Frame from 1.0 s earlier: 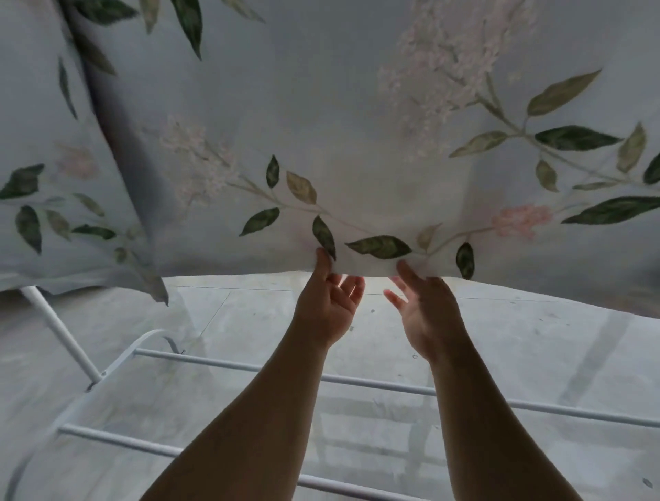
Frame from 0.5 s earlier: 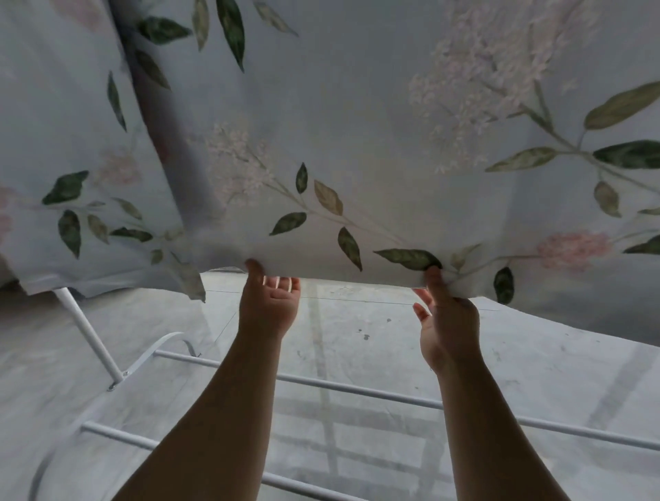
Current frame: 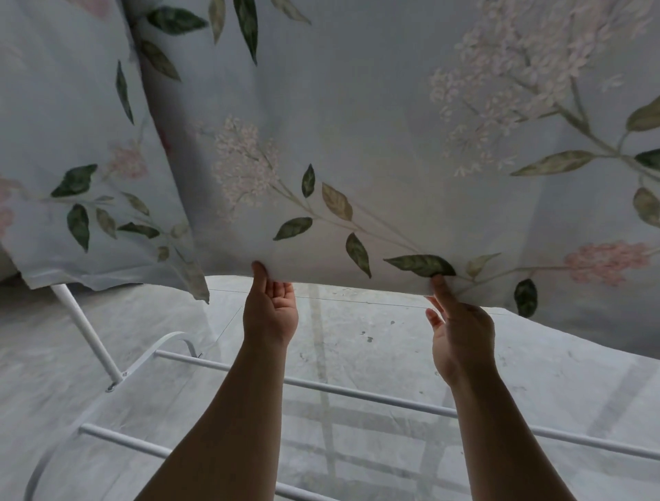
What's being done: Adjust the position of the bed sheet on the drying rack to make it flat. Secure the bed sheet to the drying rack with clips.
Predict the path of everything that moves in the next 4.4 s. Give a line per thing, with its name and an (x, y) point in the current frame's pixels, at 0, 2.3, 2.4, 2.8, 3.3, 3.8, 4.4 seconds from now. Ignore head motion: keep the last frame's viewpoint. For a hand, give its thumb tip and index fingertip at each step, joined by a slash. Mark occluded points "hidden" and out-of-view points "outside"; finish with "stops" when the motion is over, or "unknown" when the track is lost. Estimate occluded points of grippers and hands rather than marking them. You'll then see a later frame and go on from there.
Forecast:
right hand: (431, 280)/(431, 284) (77, 48)/(69, 78) outside unknown

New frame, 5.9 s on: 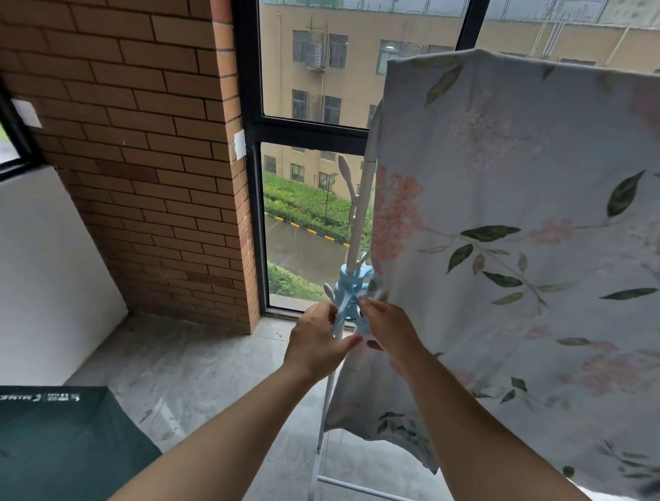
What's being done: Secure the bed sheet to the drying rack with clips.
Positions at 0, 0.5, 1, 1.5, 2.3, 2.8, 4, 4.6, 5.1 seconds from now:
floral bed sheet: (531, 269) (531, 269) (531, 269) (531, 269) (531, 269) (621, 281) (561, 249) stops
large light blue clip: (351, 307) (359, 304) (367, 303) (379, 311) (449, 187) (469, 149) outside outside (521, 34)
left hand: (359, 333)/(343, 319) (303, 282)/(316, 276) (353, 280)/(350, 266) (358, 280)/(352, 277) (380, 69)/(378, 69) (422, 43)/(426, 67) outside (493, 21)/(486, 40) (476, 45)/(472, 49)
right hand: (359, 298)/(353, 306) (344, 328)/(370, 304) (365, 321)/(376, 304) (372, 325)/(387, 306) (471, 171)/(505, 154) (501, 80)/(543, 38) outside outside outside

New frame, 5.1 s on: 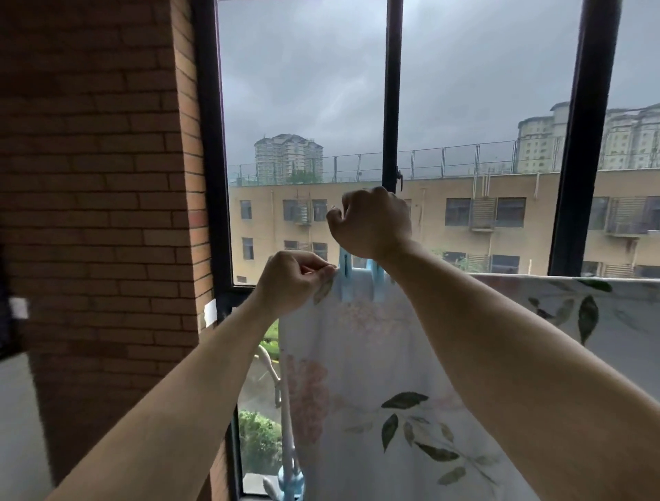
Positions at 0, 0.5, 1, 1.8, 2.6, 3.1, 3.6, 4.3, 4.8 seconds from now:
floral bed sheet: (454, 408) (454, 408) (454, 408) (454, 408) (454, 408) (454, 408) (454, 408) (454, 408) (568, 454)
large light blue clip: (292, 483) (292, 483) (292, 483) (292, 483) (305, 486) (300, 500) outside outside outside
left hand: (334, 267)/(333, 268) (332, 267)/(330, 266) (332, 267)/(330, 267) (241, 363)/(250, 364) (284, 474)/(299, 472) (296, 435)/(300, 466) (286, 429)/(291, 457) outside/(321, 470) outside/(340, 472)
right hand: (336, 202)/(352, 219) (356, 210)/(370, 227) (328, 208)/(358, 229) (294, 346)/(309, 374) (340, 491)/(362, 436) outside/(327, 482) outside outside outside

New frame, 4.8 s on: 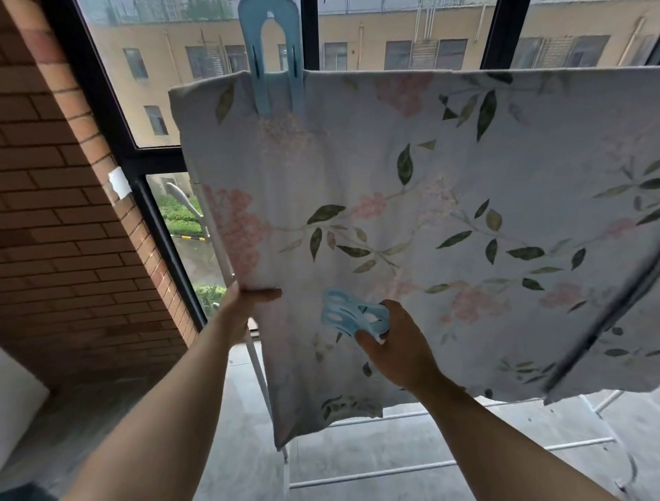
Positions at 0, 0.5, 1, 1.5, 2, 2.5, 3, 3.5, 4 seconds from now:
floral bed sheet: (454, 238) (445, 235) outside stops
large light blue clip: (355, 315) (341, 314) (462, 298) outside outside outside outside outside outside
left hand: (286, 307)/(278, 284) (254, 335)/(248, 341) (403, 295)/(396, 302) outside outside outside outside outside outside
right hand: (353, 328)/(369, 309) (337, 328)/(360, 300) (455, 308)/(489, 289) outside outside outside outside outside outside

